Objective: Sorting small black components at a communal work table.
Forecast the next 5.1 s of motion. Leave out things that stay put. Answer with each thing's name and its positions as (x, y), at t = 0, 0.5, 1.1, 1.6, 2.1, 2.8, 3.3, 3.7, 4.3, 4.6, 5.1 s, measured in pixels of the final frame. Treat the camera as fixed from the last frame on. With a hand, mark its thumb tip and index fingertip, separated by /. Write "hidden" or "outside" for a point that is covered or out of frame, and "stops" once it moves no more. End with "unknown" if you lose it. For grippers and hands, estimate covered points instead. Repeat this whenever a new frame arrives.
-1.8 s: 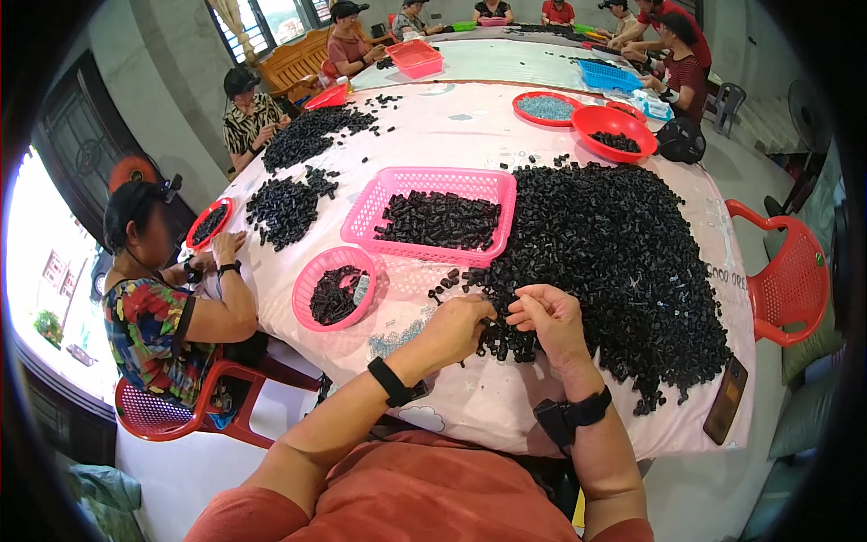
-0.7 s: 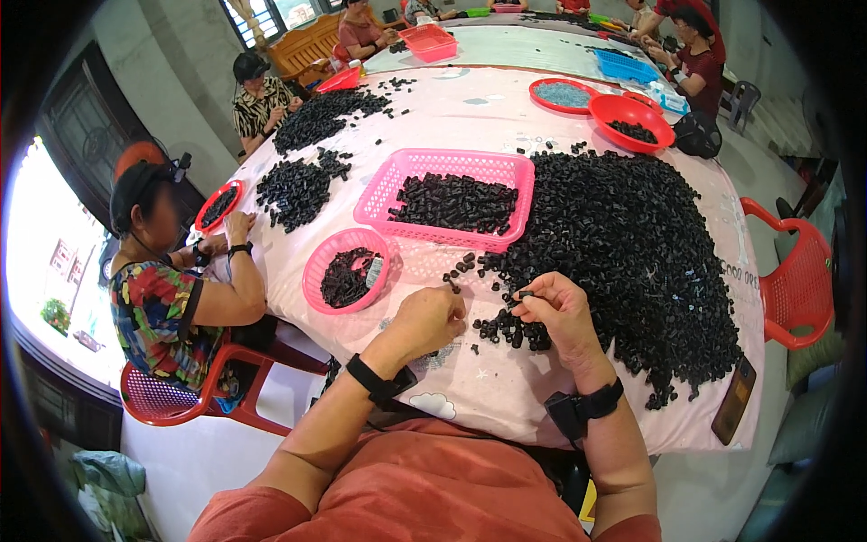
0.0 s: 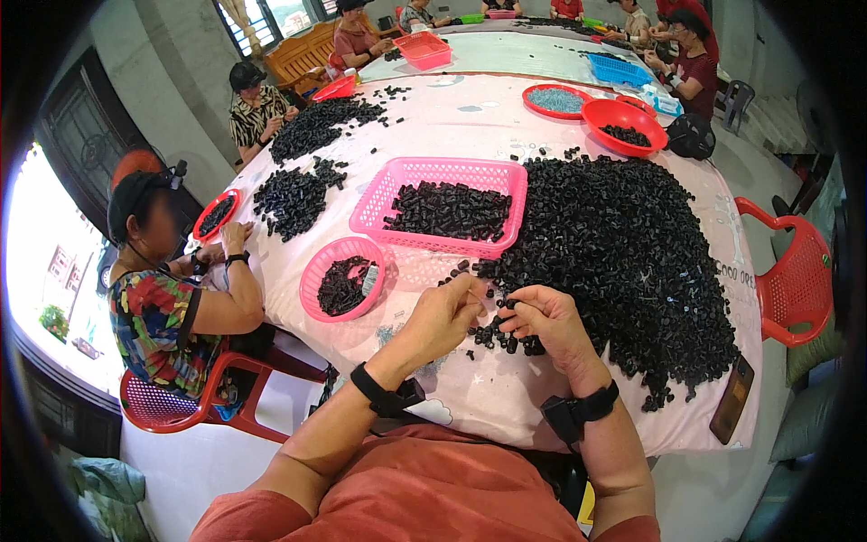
left hand: (477, 304)/(481, 305) (500, 301)/(501, 301) (502, 301)/(498, 302) (505, 296)/(499, 297) (508, 292)/(498, 295) (504, 301)/(502, 302) (462, 327)/(466, 319) (458, 324)/(460, 317) (478, 320)/(478, 313) (501, 301)/(498, 299) (506, 313)/(509, 291)

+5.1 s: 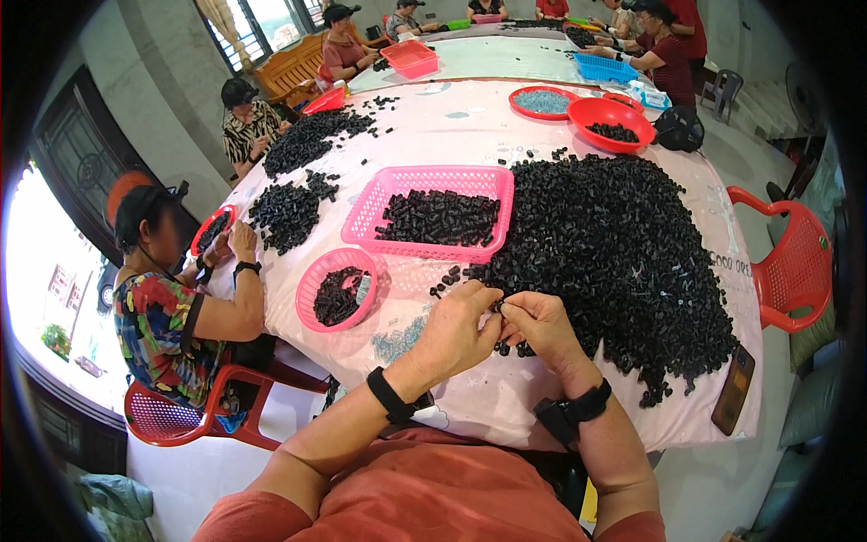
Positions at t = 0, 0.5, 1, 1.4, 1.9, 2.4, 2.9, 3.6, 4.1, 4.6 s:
left hand: (497, 315)/(499, 293) (505, 320)/(503, 296) (508, 318)/(504, 294) (507, 317)/(504, 300) (460, 236)/(451, 202) (484, 333)/(494, 317) (474, 318)/(480, 310) (462, 319)/(463, 312) (447, 329)/(450, 322) (469, 324)/(469, 321)
right hand: (504, 308)/(497, 310) (507, 301)/(497, 307) (510, 301)/(499, 306) (510, 299)/(500, 310) (518, 288)/(508, 286) (519, 292)/(510, 290) (513, 297)/(505, 298) (516, 296)/(508, 295) stops

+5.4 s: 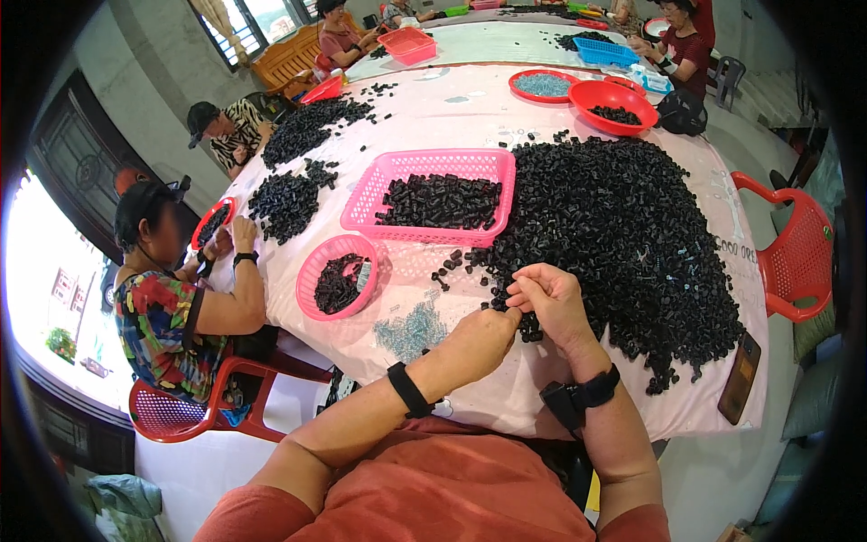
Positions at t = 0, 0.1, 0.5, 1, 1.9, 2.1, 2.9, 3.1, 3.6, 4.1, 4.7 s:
left hand: (511, 336)/(508, 330) (510, 334)/(507, 329) (502, 301)/(502, 296) (497, 297)/(495, 290) (492, 298)/(503, 271) (489, 294)/(501, 271) (491, 295)/(504, 278) (492, 298)/(503, 279) (476, 289)/(481, 278) (448, 315)/(452, 310) (442, 330)/(443, 327)
right hand: (521, 278)/(513, 278) (520, 278)/(512, 278) (522, 277)/(516, 277) (515, 286)/(506, 284) (510, 292)/(502, 286) stops

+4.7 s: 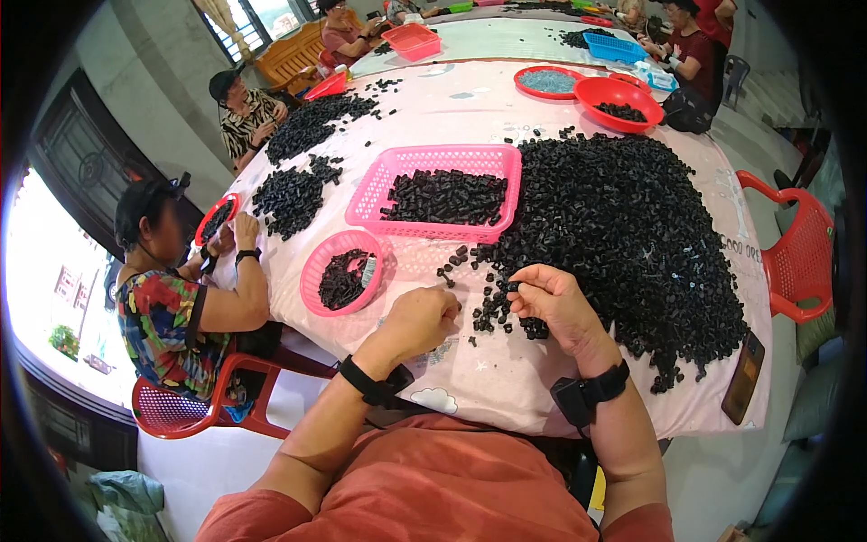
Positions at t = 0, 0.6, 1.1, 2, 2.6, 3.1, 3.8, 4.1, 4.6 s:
left hand: (447, 322)/(448, 319) (465, 314)/(475, 309) (483, 328)/(486, 317) (488, 298)/(488, 300) (493, 296)/(492, 298) (491, 292)/(490, 293) (495, 285)/(492, 290) (496, 280)/(494, 287) (501, 289)/(502, 285)

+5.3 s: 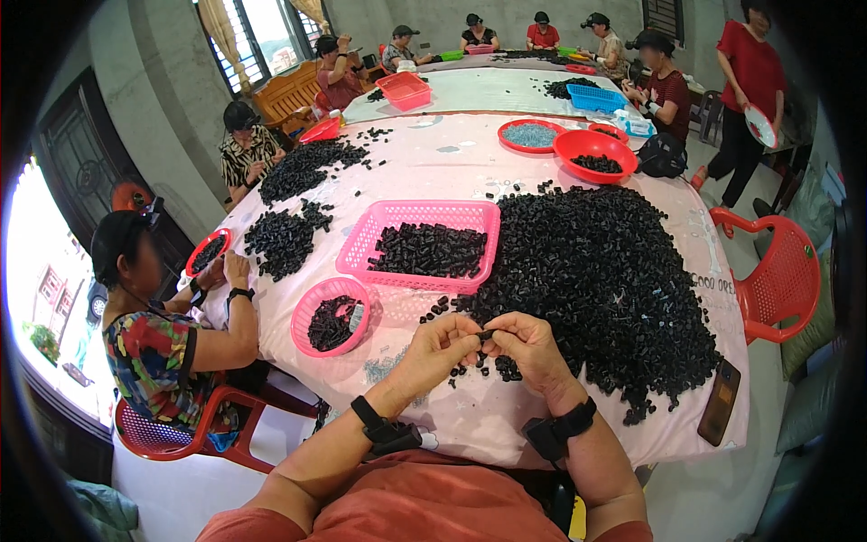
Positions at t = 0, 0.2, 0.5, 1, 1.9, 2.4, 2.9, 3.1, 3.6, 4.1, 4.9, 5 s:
left hand: (476, 339)/(481, 337) (477, 337)/(480, 334) (478, 337)/(482, 334) (486, 343)/(487, 335) (503, 349)/(504, 318) (498, 347)/(504, 320) (501, 347)/(505, 319) (499, 343)/(505, 318) (500, 344)/(502, 321) (497, 347)/(498, 319) (492, 354)/(489, 334) (489, 354)/(483, 339)
right hand: (495, 333)/(487, 328) (495, 332)/(486, 325) (496, 332)/(487, 326) (498, 330)/(489, 325) (505, 330)/(505, 319) (504, 330)/(503, 319) (502, 330)/(501, 320) (504, 326)/(505, 316) (499, 328)/(500, 323) (497, 328)/(494, 323) (494, 333)/(485, 320) (493, 333)/(483, 324)

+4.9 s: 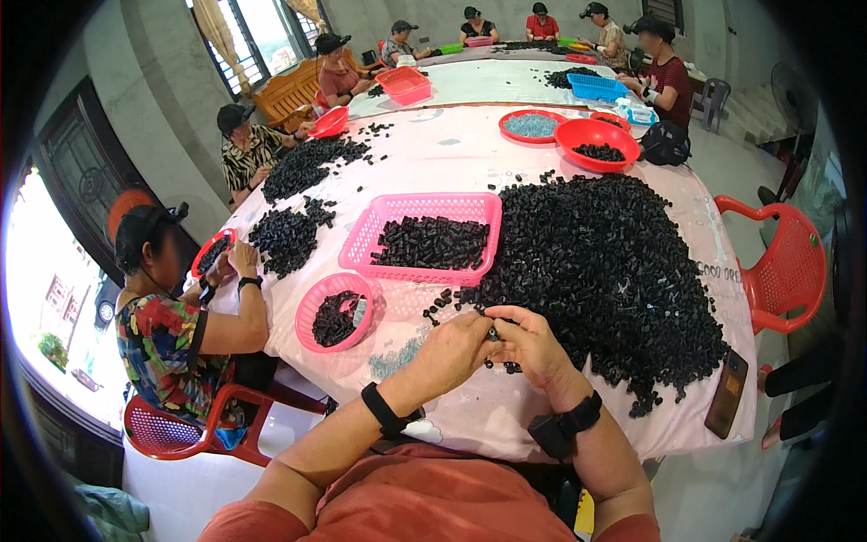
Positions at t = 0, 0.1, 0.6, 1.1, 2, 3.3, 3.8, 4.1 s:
left hand: (495, 346)/(492, 326) (492, 346)/(486, 331) (492, 334)/(492, 317) (479, 324)/(485, 315) (481, 324)/(490, 315) (499, 335)/(498, 304) (503, 333)/(498, 302) (501, 336)/(495, 312)
right hand: (496, 324)/(488, 312) (496, 325)/(486, 316) (498, 322)/(487, 318) (501, 316)/(488, 327) (490, 326)/(478, 333) (499, 318)/(486, 329) (503, 314)/(487, 323) (501, 314)/(486, 333)

